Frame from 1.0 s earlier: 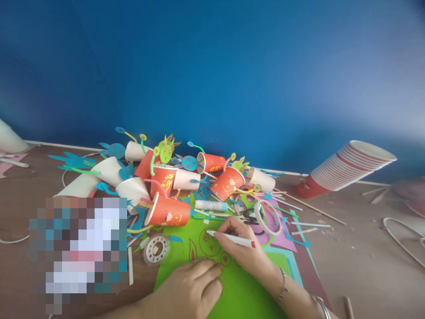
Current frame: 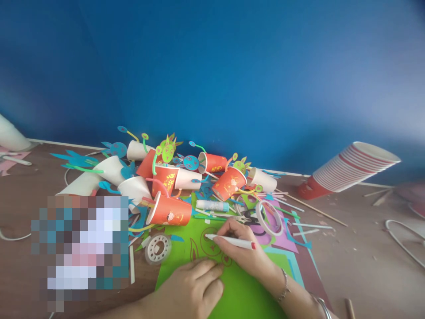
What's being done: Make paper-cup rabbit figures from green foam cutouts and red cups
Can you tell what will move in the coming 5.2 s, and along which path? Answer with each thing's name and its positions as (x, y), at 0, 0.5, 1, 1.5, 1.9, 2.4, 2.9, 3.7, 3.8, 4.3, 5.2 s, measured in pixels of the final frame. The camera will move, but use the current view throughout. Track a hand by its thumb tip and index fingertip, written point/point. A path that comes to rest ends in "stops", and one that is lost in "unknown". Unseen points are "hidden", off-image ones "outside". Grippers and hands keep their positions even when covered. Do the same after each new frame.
white marker pen: (232, 241) (249, 232) (281, 230) hidden outside outside (291, 302) (245, 235) (247, 231) (242, 233) (274, 273)
red marker cap: hidden hidden (216, 277) (198, 239) (215, 242) (226, 244) (228, 261) (214, 220) (214, 220) (214, 227) (217, 226)
black-handled scissors: (249, 216) (249, 216) (249, 216) (249, 216) (249, 216) (249, 216) (249, 216) hidden hidden hidden (267, 236)
green foam piece with rabbit drawings: (212, 248) (215, 248) (221, 246) (221, 246) (221, 246) (221, 246) (221, 246) (228, 248) (227, 243) (225, 242) (219, 240)
left hand: (219, 292)/(219, 288) (219, 293)/(220, 288) (213, 278)/(225, 274) (199, 242)/(201, 238) (220, 242)/(216, 233) (229, 247)/(224, 237) (226, 258)/(227, 256) (216, 258)/(227, 261) (220, 266)/(225, 267) (219, 263)/(223, 266) (213, 268)/(223, 269)
right hand: (213, 236)/(221, 241) (231, 220)/(231, 225) (252, 216)/(256, 225) (280, 203)/(284, 213) (265, 235)/(269, 249) (257, 228)/(259, 244) (240, 235)/(240, 248) (249, 219)/(239, 213) (253, 218)/(244, 210) (260, 227)/(241, 216) (284, 252)/(263, 240)

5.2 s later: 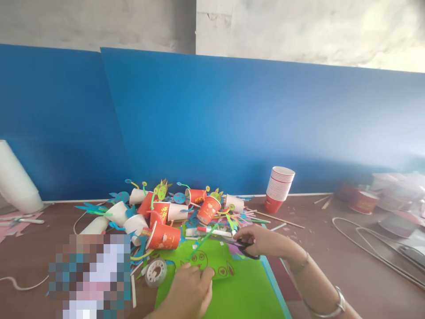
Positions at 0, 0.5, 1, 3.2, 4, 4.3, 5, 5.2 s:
black-handled scissors: (239, 243) (247, 243) (269, 261) (240, 259) (236, 259) (235, 259) (228, 269) (225, 268)
left hand: (202, 282)/(210, 281) (210, 273)/(206, 258) (217, 289)/(212, 278) (226, 265)/(230, 301) (211, 265)/(227, 297) (205, 263)/(224, 290) (207, 261)/(224, 291) (210, 252)/(219, 294)
right hand: (249, 250)/(234, 244) (255, 250)/(242, 245) (273, 273)/(266, 266) (247, 265)/(243, 268) (241, 265)/(236, 267) (241, 264)/(238, 269) (231, 265)/(226, 276) (228, 265)/(223, 280)

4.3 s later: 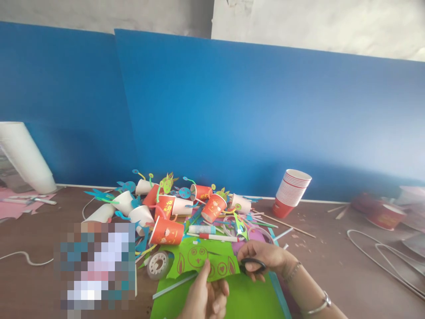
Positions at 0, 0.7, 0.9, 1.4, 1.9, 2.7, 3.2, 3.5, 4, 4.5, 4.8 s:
black-handled scissors: (239, 261) (231, 271) (228, 270) (223, 269) (221, 269) (233, 254) (234, 252) (229, 246) (220, 247) (221, 243) (216, 237)
left hand: (207, 261)/(227, 293) (210, 259)/(226, 294) (213, 252)/(220, 296) (210, 252)/(211, 283) (212, 249)/(207, 288) (212, 249)/(208, 291) (217, 256)/(222, 298) (218, 253)/(222, 293) (204, 251)/(217, 284) unknown
right hand: (246, 269)/(241, 272) (236, 268)/(229, 278) (232, 268)/(225, 282) (229, 265)/(220, 285) (225, 266)/(215, 283) (228, 260)/(230, 256) (234, 259)/(233, 253) (231, 242)/(232, 254) (226, 245)/(221, 253) (224, 242)/(220, 248) (218, 234)/(214, 244)

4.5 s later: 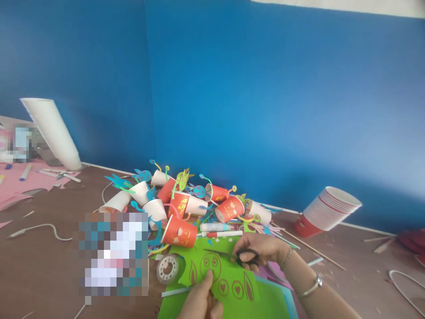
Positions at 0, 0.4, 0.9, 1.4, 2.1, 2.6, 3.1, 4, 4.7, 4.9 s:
black-handled scissors: (236, 258) (231, 251) (230, 246) (228, 246) (225, 248) (216, 250) (240, 235) (235, 264) (239, 269) (239, 270)
green foam piece with rabbit drawings: (219, 273) (219, 273) (218, 275) (220, 275) (222, 282) (222, 275) (222, 267) (201, 234) (205, 238) (206, 238)
right hand: (240, 259)/(234, 262) (235, 249)/(228, 256) (236, 247)/(226, 251) (236, 246)/(226, 251) (227, 249)/(220, 254) (220, 252)/(214, 255) (251, 253)/(234, 238) (228, 274)/(224, 267) (232, 278)/(225, 271) (232, 278)/(224, 268)

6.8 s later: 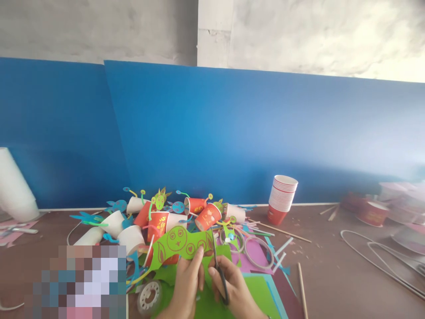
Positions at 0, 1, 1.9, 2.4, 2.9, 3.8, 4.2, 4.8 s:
left hand: (204, 247)/(203, 274) (201, 245)/(207, 262) (207, 246)/(199, 275) (212, 251)/(209, 262) (212, 251)/(203, 270) (211, 250)/(198, 273) (208, 249)/(199, 272) (206, 250)/(198, 272)
right hand: (209, 267)/(209, 273) (208, 270)/(210, 276) (210, 271)/(212, 276) (207, 277)/(208, 280) (208, 274)/(211, 281) stops

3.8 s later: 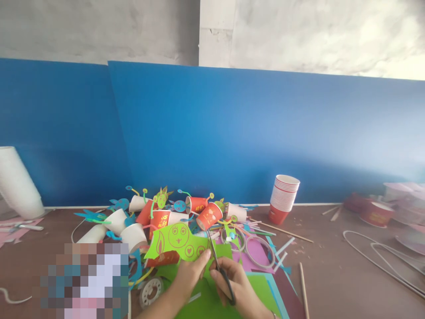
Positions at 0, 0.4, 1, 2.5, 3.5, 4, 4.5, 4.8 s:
black-handled scissors: (217, 265) (217, 264) (216, 264) (239, 251) (218, 266) stops
green foam piece with rabbit drawings: (182, 243) (182, 242) (181, 239) (229, 229) (220, 223) (220, 223) (223, 226) (224, 227)
left hand: (212, 249)/(199, 271) (209, 247)/(200, 269) (207, 249)/(199, 270) (219, 254)/(212, 260) (206, 245)/(204, 253) stops
right hand: (208, 271)/(211, 275) (207, 271)/(210, 276) (208, 271)/(211, 266) (225, 251)/(231, 249) (210, 275)/(211, 273) (211, 277)/(211, 274) stops

